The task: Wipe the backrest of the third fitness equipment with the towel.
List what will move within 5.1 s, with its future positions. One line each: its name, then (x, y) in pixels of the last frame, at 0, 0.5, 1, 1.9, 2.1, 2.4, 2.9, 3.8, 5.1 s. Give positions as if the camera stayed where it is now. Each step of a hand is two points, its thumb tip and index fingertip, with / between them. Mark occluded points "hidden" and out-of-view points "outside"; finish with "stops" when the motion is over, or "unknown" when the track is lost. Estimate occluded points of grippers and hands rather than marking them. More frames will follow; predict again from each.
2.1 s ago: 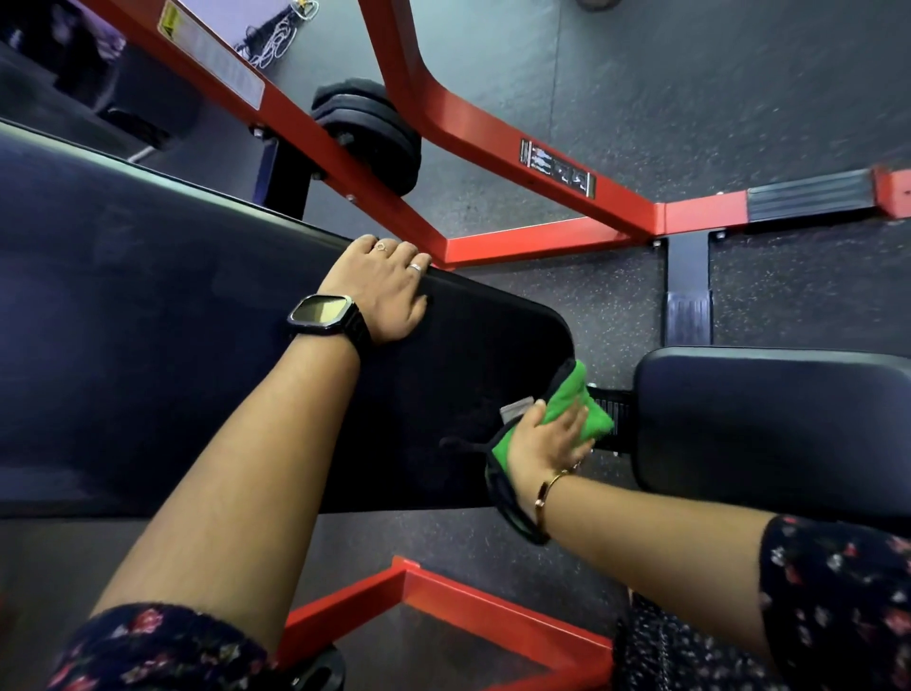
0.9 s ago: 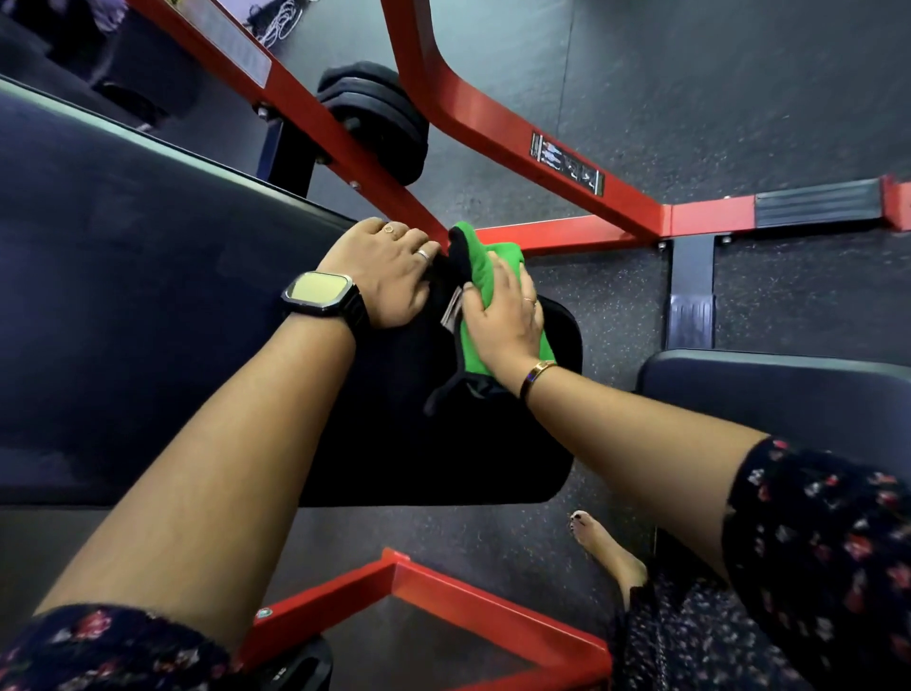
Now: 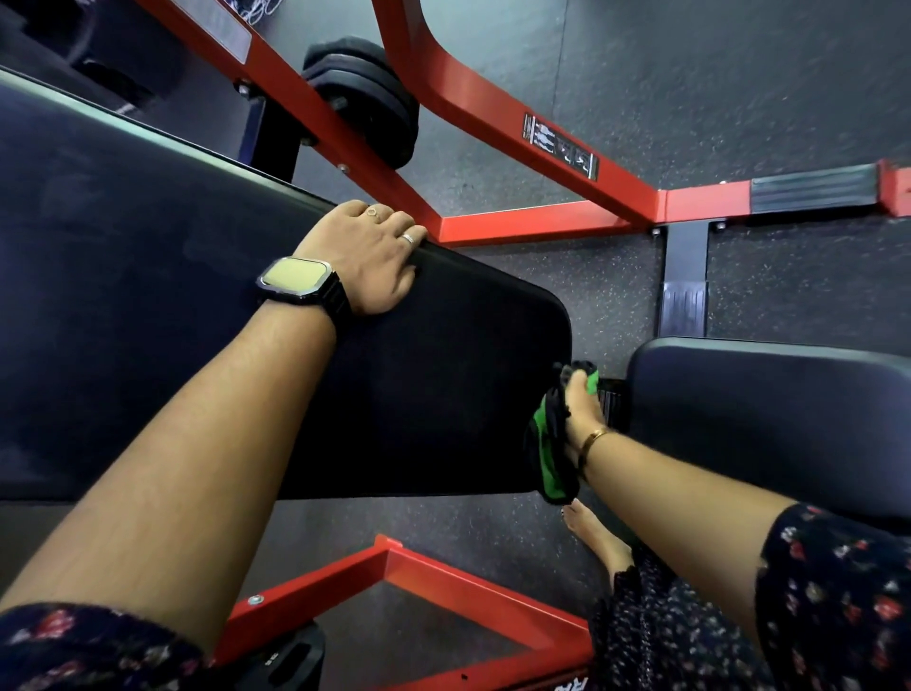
green towel with black trim: (561, 427) (525, 467) (440, 470) (386, 277) (315, 299) (285, 206) (17, 118) outside outside
left hand: (415, 262)/(411, 225) (414, 262)/(413, 221) (383, 257)/(378, 207) (248, 204)/(252, 153) (199, 176)/(205, 138) outside/(9, 67) outside outside outside
right hand: (571, 370)/(559, 391) (543, 420)/(535, 440) (477, 411)/(422, 452) (351, 238)/(397, 210) (261, 299)/(272, 214) (220, 193)/(232, 115) outside outside outside

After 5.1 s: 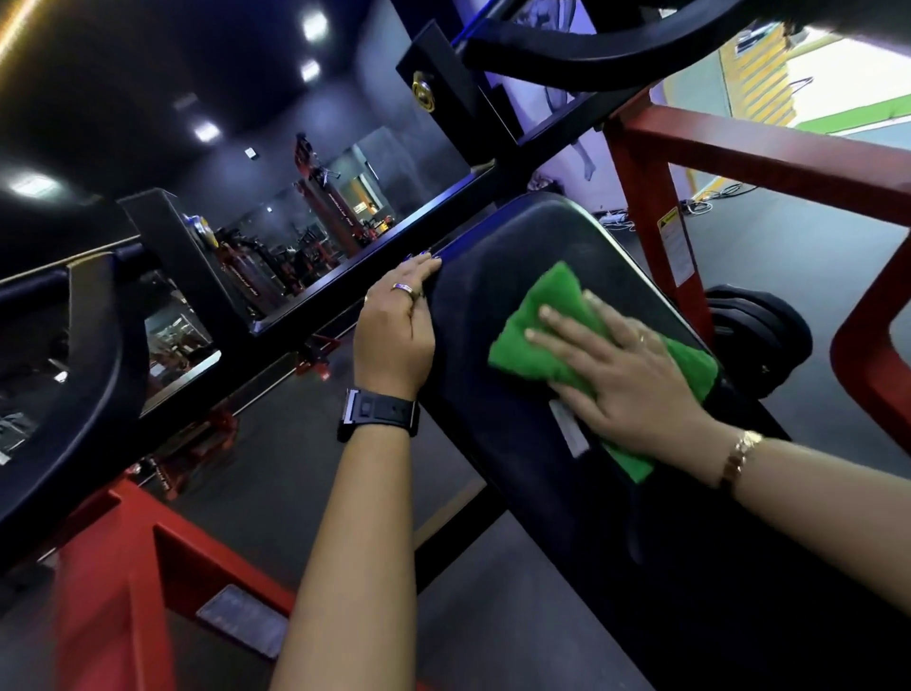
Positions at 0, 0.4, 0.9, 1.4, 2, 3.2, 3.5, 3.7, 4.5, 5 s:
green towel with black trim: (601, 363) (594, 433) (580, 398) (554, 429) (614, 521) (680, 618) (624, 545) (675, 607) (686, 627) outside
left hand: (410, 299)/(428, 261) (397, 322)/(395, 288) (397, 324)/(396, 291) (397, 327)/(395, 293) (413, 350)/(387, 315) (439, 387)/(397, 362) (440, 387)/(396, 363) (445, 396)/(398, 372) (553, 468)/(465, 455) (600, 523)/(561, 479)
right hand: (544, 369)/(525, 311) (556, 452)/(510, 411) (548, 423)/(501, 381) (493, 480)/(473, 427) (606, 576)/(556, 554) outside/(615, 668) (575, 614)/(543, 565) outside/(612, 656) outside/(621, 666) outside

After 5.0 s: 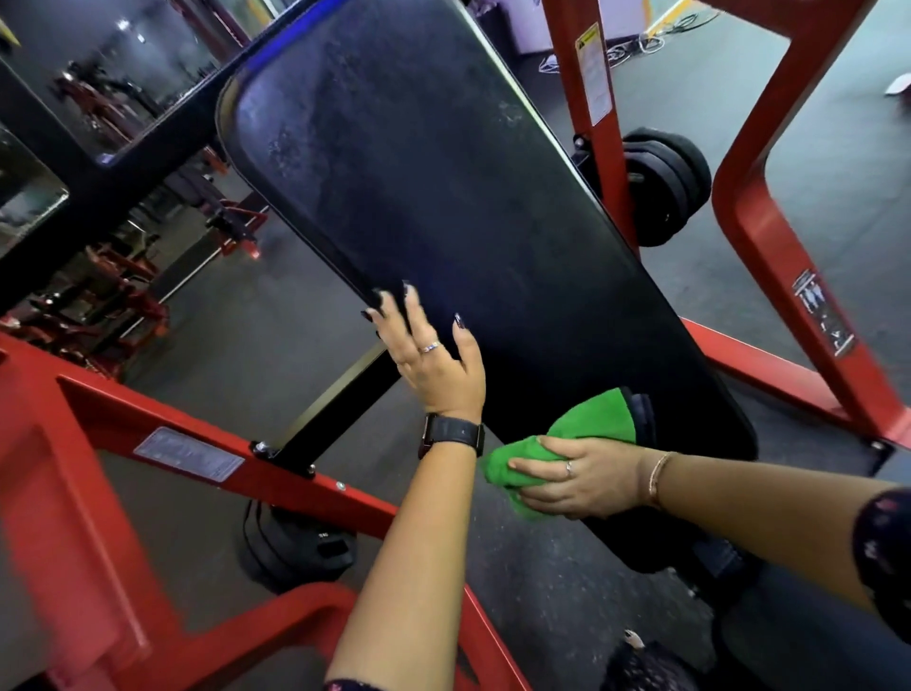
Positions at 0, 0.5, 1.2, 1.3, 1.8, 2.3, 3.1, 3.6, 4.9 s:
green towel with black trim: (572, 442) (589, 467) (591, 477) (602, 488) (612, 498) (632, 526) (568, 329) (511, 156) (357, 91)
left hand: (459, 320)/(425, 285) (509, 362)/(526, 329) (539, 391)/(555, 362) (540, 392)/(555, 362) (555, 402)/(563, 362) (585, 426)/(587, 377) (530, 356)/(536, 311) (385, 209)/(366, 152) (268, 130)/(235, 72)
right hand: (566, 498)/(539, 486) (577, 513)/(563, 500) (568, 523)/(552, 508) (580, 532)/(564, 515) (598, 541)/(580, 528) (625, 557)/(613, 544) unknown

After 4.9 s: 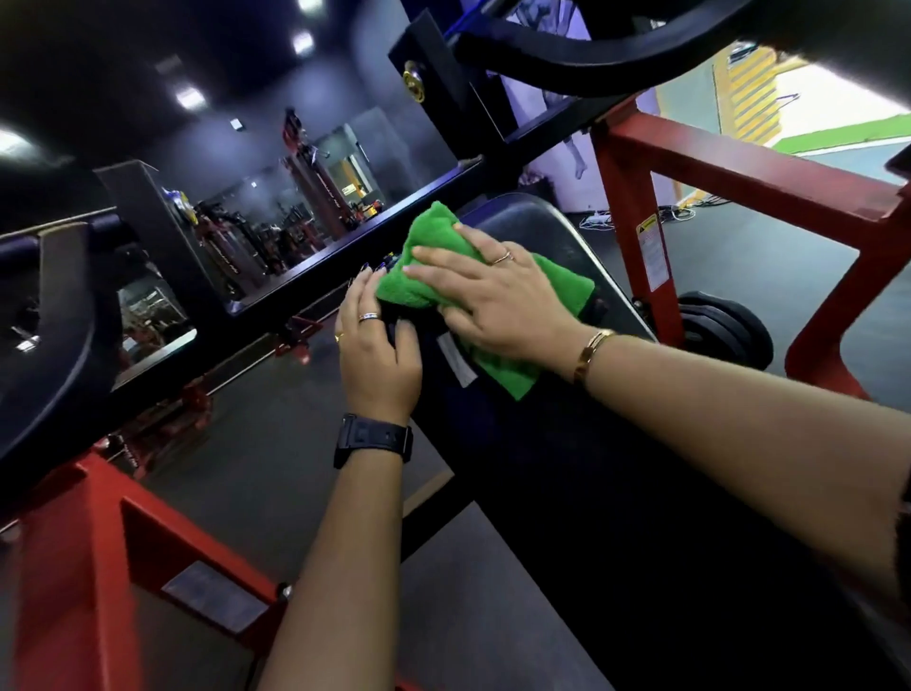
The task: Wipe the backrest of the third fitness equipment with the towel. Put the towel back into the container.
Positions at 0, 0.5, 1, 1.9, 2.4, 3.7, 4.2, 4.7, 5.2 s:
green towel with black trim: (481, 292) (471, 263) (626, 334) (501, 444) (525, 503) hidden hidden hidden hidden
left hand: (397, 317)/(378, 270) (396, 315)/(370, 278) (395, 317)/(370, 276) (431, 372)/(424, 339) (540, 458)/(522, 429) unknown
right hand: (445, 308)/(412, 267) (438, 246)/(430, 203) (600, 312)/(624, 273) (492, 394)/(480, 351) (528, 553)/(475, 455) unknown

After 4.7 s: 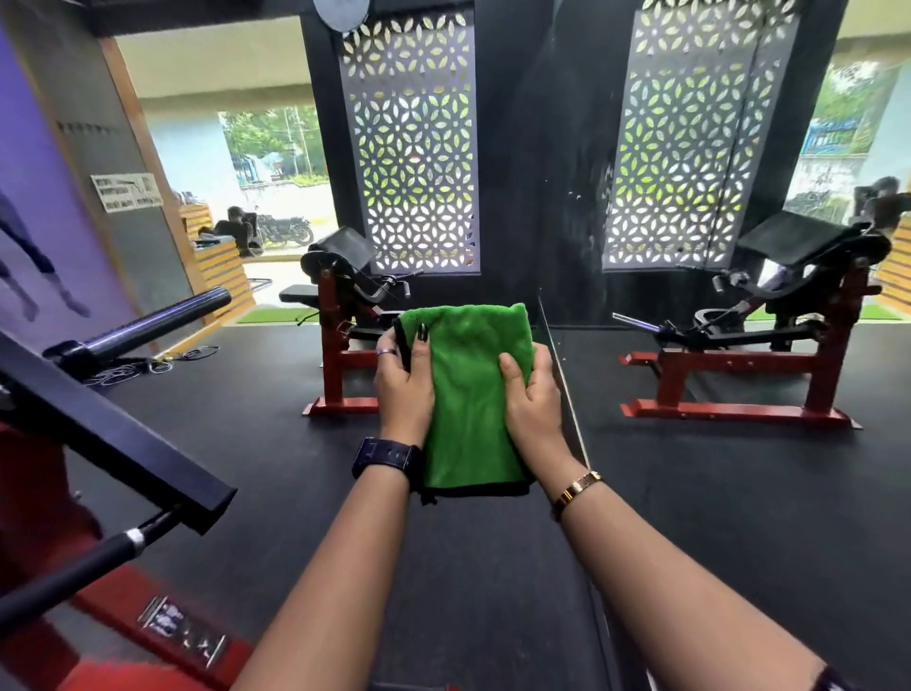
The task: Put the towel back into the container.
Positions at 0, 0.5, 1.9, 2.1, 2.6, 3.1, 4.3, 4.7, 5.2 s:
green towel with black trim: (468, 399) (452, 285) (280, 243) (240, 240) (157, 254) (40, 275) outside outside outside
left hand: (420, 333)/(413, 324) (415, 259)/(413, 257) (253, 230)/(249, 231) (212, 229)/(206, 231) (130, 243)/(123, 248) (10, 268)/(1, 271) outside outside outside
right hand: (504, 357)/(509, 352) (474, 257)/(475, 260) (289, 224)/(288, 227) (249, 222)/(247, 224) (159, 234)/(157, 240) (43, 258)/(42, 263) outside outside outside

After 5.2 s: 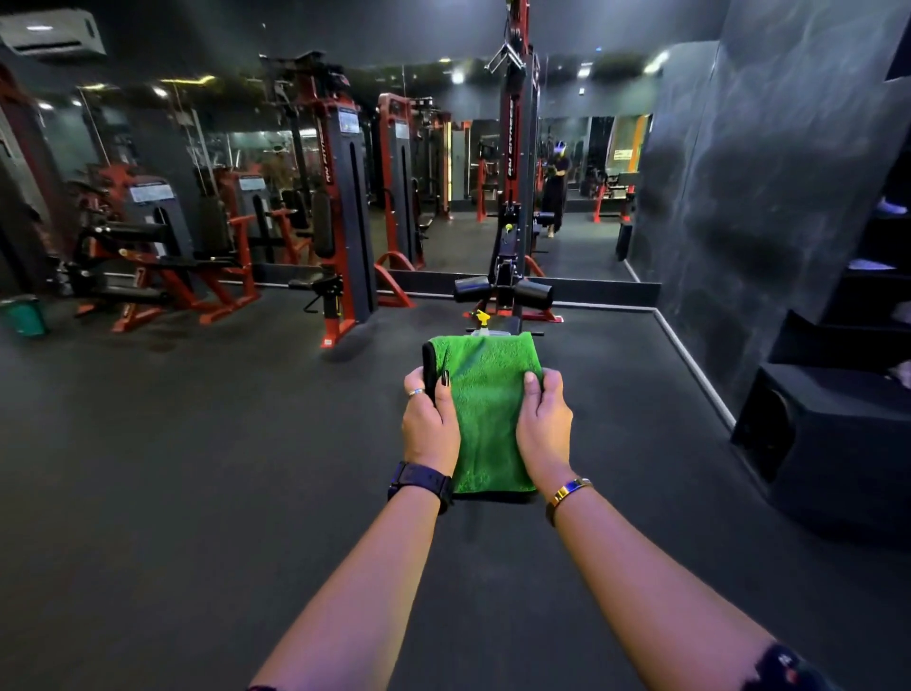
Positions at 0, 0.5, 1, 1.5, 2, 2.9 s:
green towel with black trim: (484, 413) (469, 309) (474, 276) (484, 261) (486, 288) (487, 351)
left hand: (437, 376)/(430, 368) (442, 284)/(440, 284) (455, 257)/(455, 258) (468, 247)/(466, 250) (475, 277)/(473, 280) (479, 344)/(475, 348)
right hand: (534, 372)/(531, 386) (489, 296)/(491, 293) (491, 262)/(491, 262) (497, 252)/(496, 254) (496, 281)/(498, 285) (497, 346)/(497, 347)

